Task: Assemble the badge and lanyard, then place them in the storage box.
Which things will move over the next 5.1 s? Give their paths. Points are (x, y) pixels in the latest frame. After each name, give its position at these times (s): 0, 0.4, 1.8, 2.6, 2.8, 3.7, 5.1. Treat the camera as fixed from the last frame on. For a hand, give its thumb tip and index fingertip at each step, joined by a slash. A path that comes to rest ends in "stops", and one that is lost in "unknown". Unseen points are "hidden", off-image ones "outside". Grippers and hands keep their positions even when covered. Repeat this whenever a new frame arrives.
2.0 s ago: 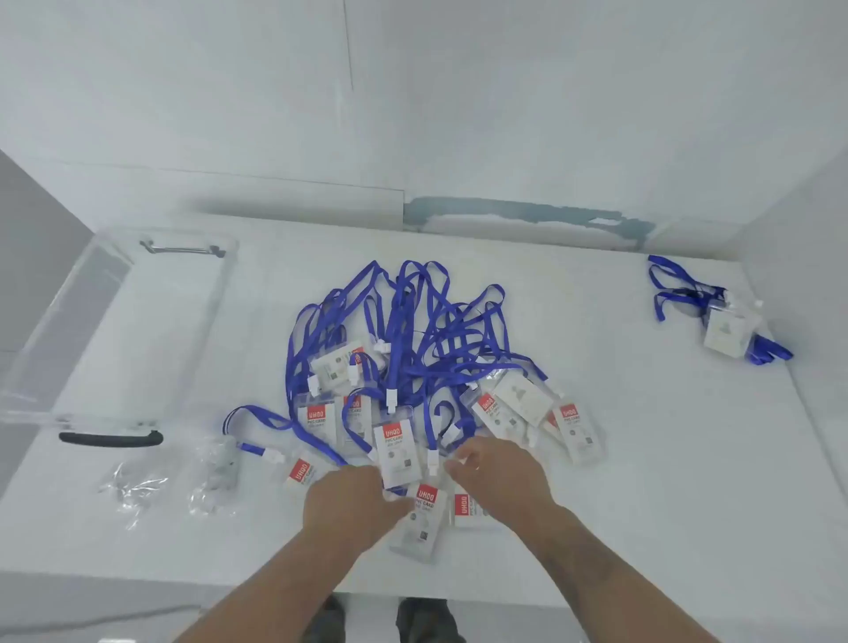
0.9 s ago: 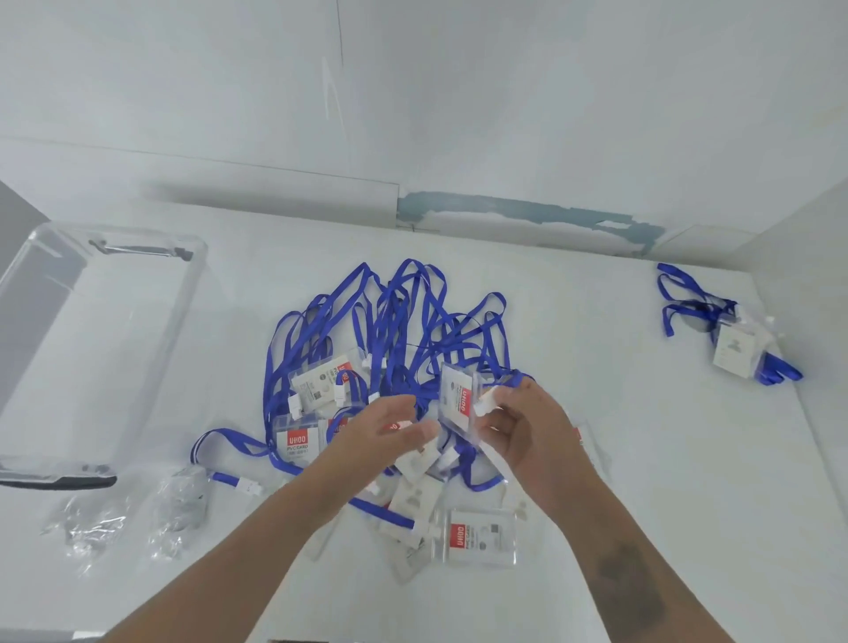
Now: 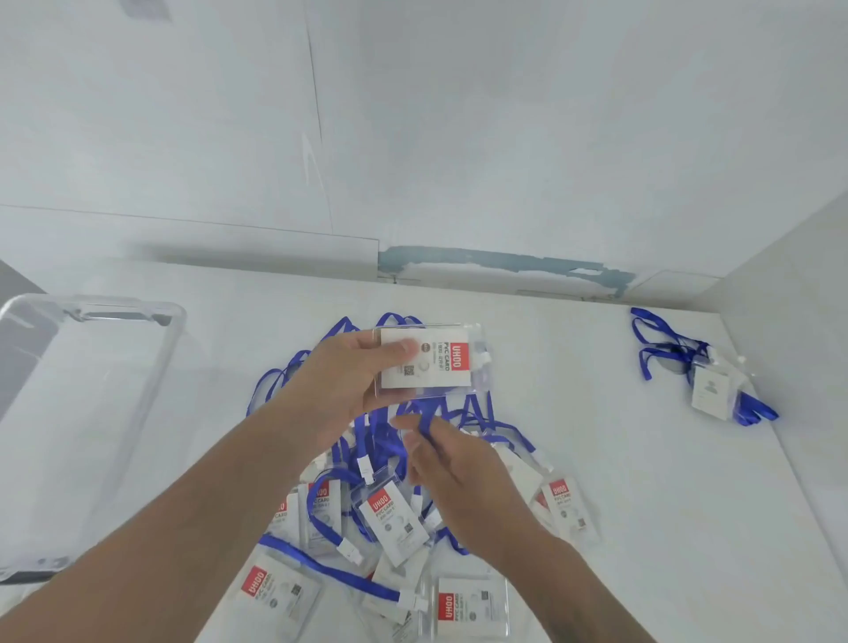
badge holder with blue lanyard: (431, 359) (416, 435) (405, 441) (419, 394) (382, 410) (47, 393) (188, 403)
left hand: (415, 345)/(424, 344) (409, 414)/(415, 417) (393, 423)/(400, 419) (405, 387)/(409, 379) (358, 371)/(366, 365) outside/(0, 366) (159, 381)/(147, 385)
right hand: (408, 428)/(394, 444) (442, 382)/(446, 383) (422, 411)/(426, 405) (435, 363)/(427, 366) (389, 379)/(388, 381) (38, 380)/(65, 355) (115, 419)/(116, 428)

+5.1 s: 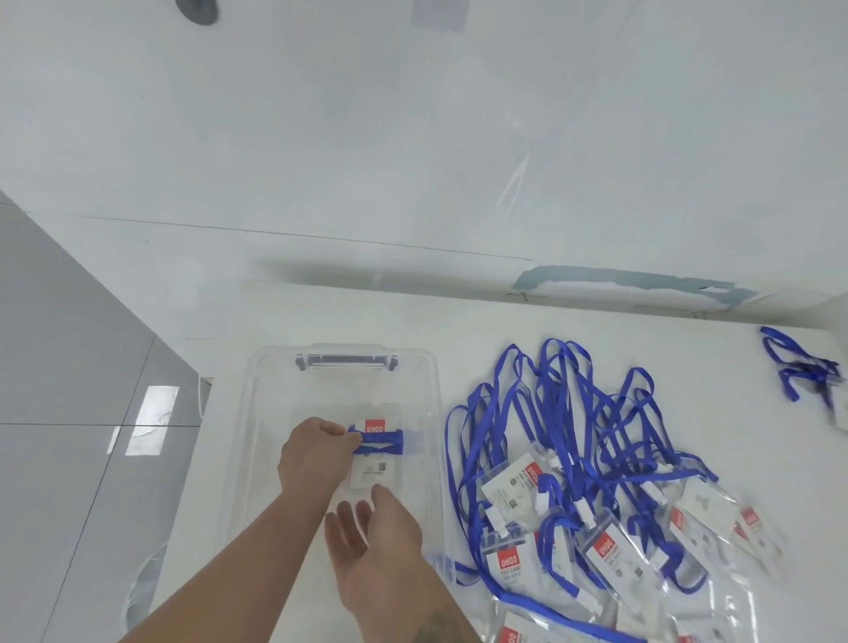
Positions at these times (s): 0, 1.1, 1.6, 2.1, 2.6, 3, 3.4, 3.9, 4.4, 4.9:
badge holder with blue lanyard: (619, 559) (619, 559) (631, 555) (632, 443) (650, 411) (660, 379) (667, 469) (614, 415) (637, 467) (577, 455)
left hand: (358, 428)/(345, 434) (585, 492)/(576, 486) (594, 529)/(587, 531) (634, 451)/(622, 440) (655, 416)/(642, 403) (658, 380)/(645, 371) (642, 447)/(635, 451) (595, 406)/(596, 408) (645, 468)/(637, 455) (555, 443)/(552, 444)
right hand: (362, 485)/(357, 494) (667, 498)/(656, 502) (604, 495)/(597, 482) (704, 430)/(688, 432) (644, 461)/(632, 457) (674, 428)/(657, 427) (708, 440)/(702, 445) (630, 486)/(647, 518) (647, 413)/(645, 421) (635, 476)/(620, 477)

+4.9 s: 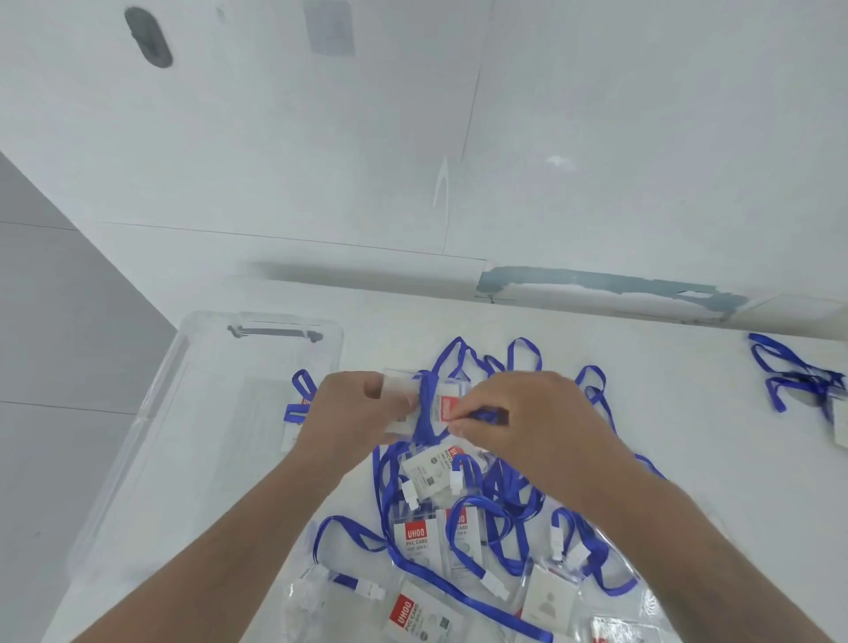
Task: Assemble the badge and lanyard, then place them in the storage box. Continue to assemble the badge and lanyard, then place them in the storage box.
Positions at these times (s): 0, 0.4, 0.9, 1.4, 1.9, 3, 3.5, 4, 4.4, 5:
badge holder with blue lanyard: (427, 404) (448, 442) (413, 374) (314, 415) (227, 361) (299, 460) stops
badge holder with blue lanyard: (464, 537) (464, 537) (464, 537) (464, 537) (464, 537) (464, 537) (464, 537) (464, 537) (464, 537) (470, 509)
left hand: (416, 397)/(414, 397) (431, 427)/(447, 422) (410, 380)/(417, 375) (296, 397)/(307, 397) (222, 355)/(223, 351) (283, 450)/(266, 457) (277, 445)/(256, 433) (293, 364)/(289, 360) (435, 417)/(436, 405) (480, 448)/(467, 443)
right hand: (450, 412)/(446, 417) (452, 386)/(450, 391) (432, 347)/(417, 359) (311, 379)/(327, 395) (226, 402)/(235, 392) (271, 469)/(272, 491) (256, 442)/(250, 454) (431, 389)/(421, 393) (521, 417)/(511, 418) (479, 462)/(476, 444)

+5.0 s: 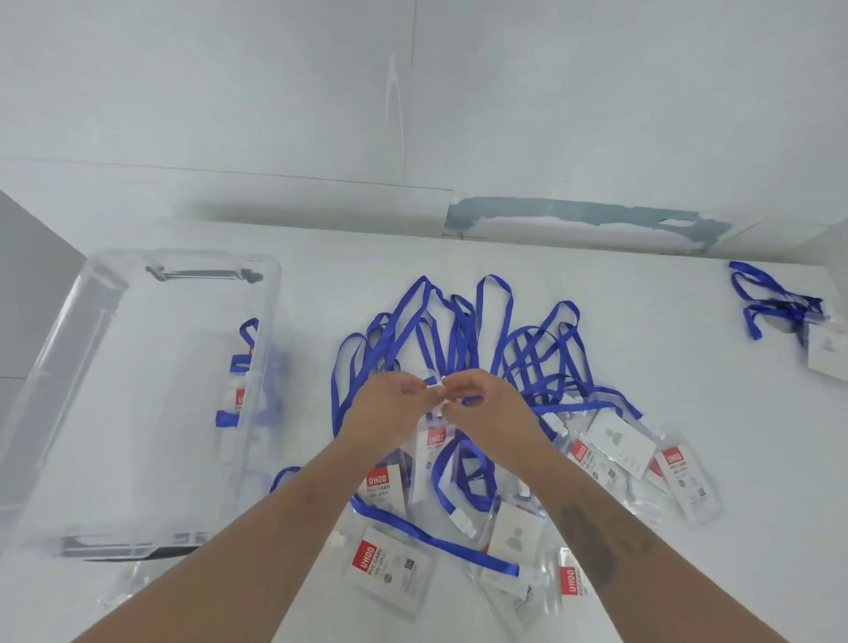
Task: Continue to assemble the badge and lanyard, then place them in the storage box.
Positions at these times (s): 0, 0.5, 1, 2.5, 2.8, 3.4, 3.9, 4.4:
badge holder with blue lanyard: (435, 451) (448, 327) (492, 276) (451, 253) (462, 349) (396, 294) (432, 327) (373, 301)
left hand: (442, 386)/(430, 383) (430, 346)/(428, 336) (459, 285)/(468, 285) (426, 270)/(430, 274) (420, 333)/(425, 336) (367, 295)/(358, 299) (380, 330)/(395, 339) (334, 320)/(346, 315)
right hand: (441, 401)/(438, 383) (494, 319)/(488, 333) (479, 310)/(465, 314) (450, 327)/(451, 366) (480, 283)/(470, 297) (409, 345)/(385, 331) (408, 267)/(410, 275) (372, 280)/(376, 285)

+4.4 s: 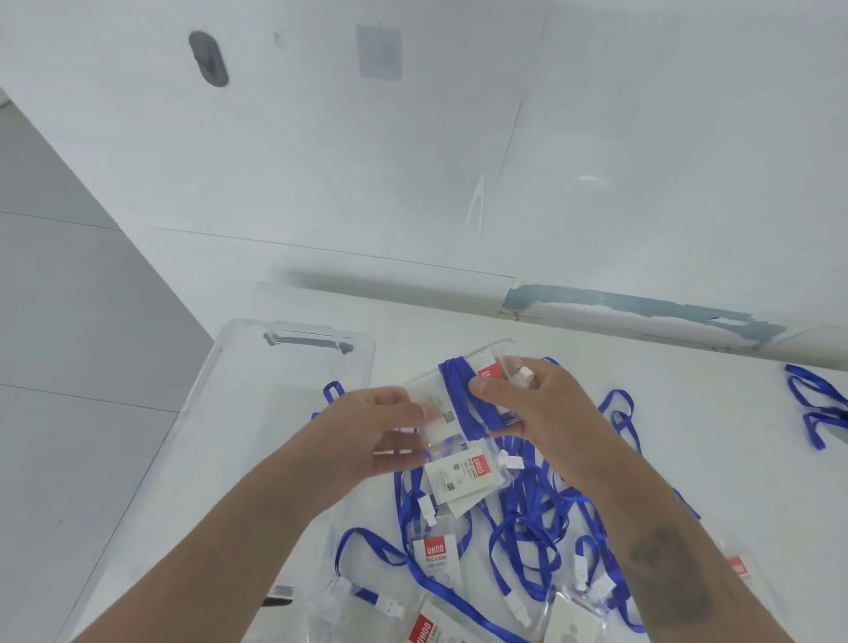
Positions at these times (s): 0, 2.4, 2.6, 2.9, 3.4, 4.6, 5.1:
badge holder with blue lanyard: (466, 395) (296, 511) (301, 518) (306, 521) (306, 516) hidden (353, 495)
left hand: (437, 410)/(442, 405) (310, 470)/(284, 477) (313, 451)/(298, 458) (310, 448)/(304, 449) (304, 452)/(297, 453) (454, 384)/(456, 384) (477, 487)/(466, 440)

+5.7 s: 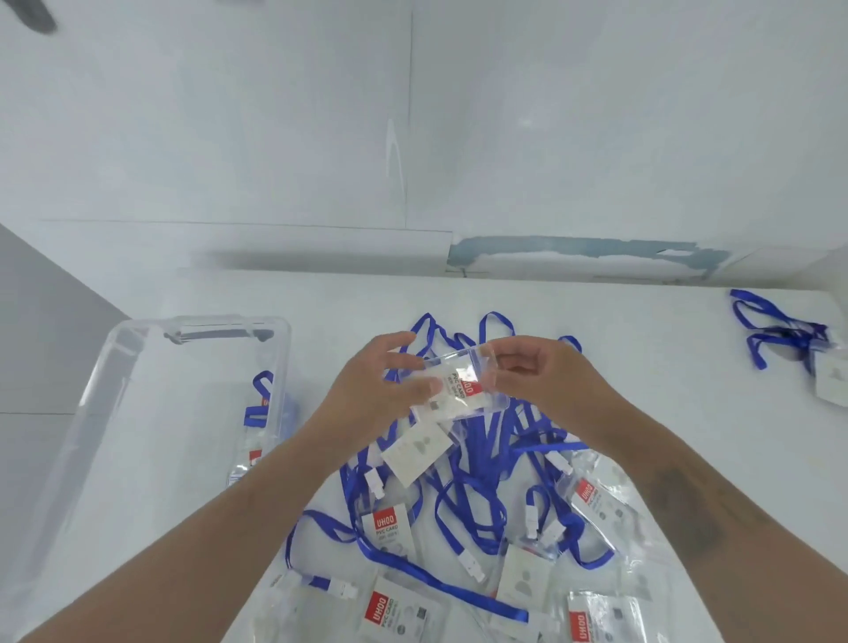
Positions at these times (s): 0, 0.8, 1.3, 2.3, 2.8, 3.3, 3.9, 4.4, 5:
badge holder with blue lanyard: (454, 386) (480, 311) (492, 414) (484, 441) (425, 363) (471, 429) (433, 360) (416, 382) (372, 365)
left hand: (441, 377)/(417, 329) (463, 308)/(471, 300) (466, 386)/(476, 390) (454, 410)/(461, 406) (403, 348)/(408, 343) (446, 404)/(460, 396) (405, 360)/(415, 355) (414, 344)/(414, 334) (353, 334)/(347, 339)
right hand: (483, 374)/(477, 349) (495, 365)/(471, 377) (502, 332)/(491, 335) (504, 320)/(498, 328) (453, 406)/(433, 396) (483, 364)/(483, 357) (458, 336)/(437, 330) (425, 344)/(414, 352) (380, 317)/(378, 298)

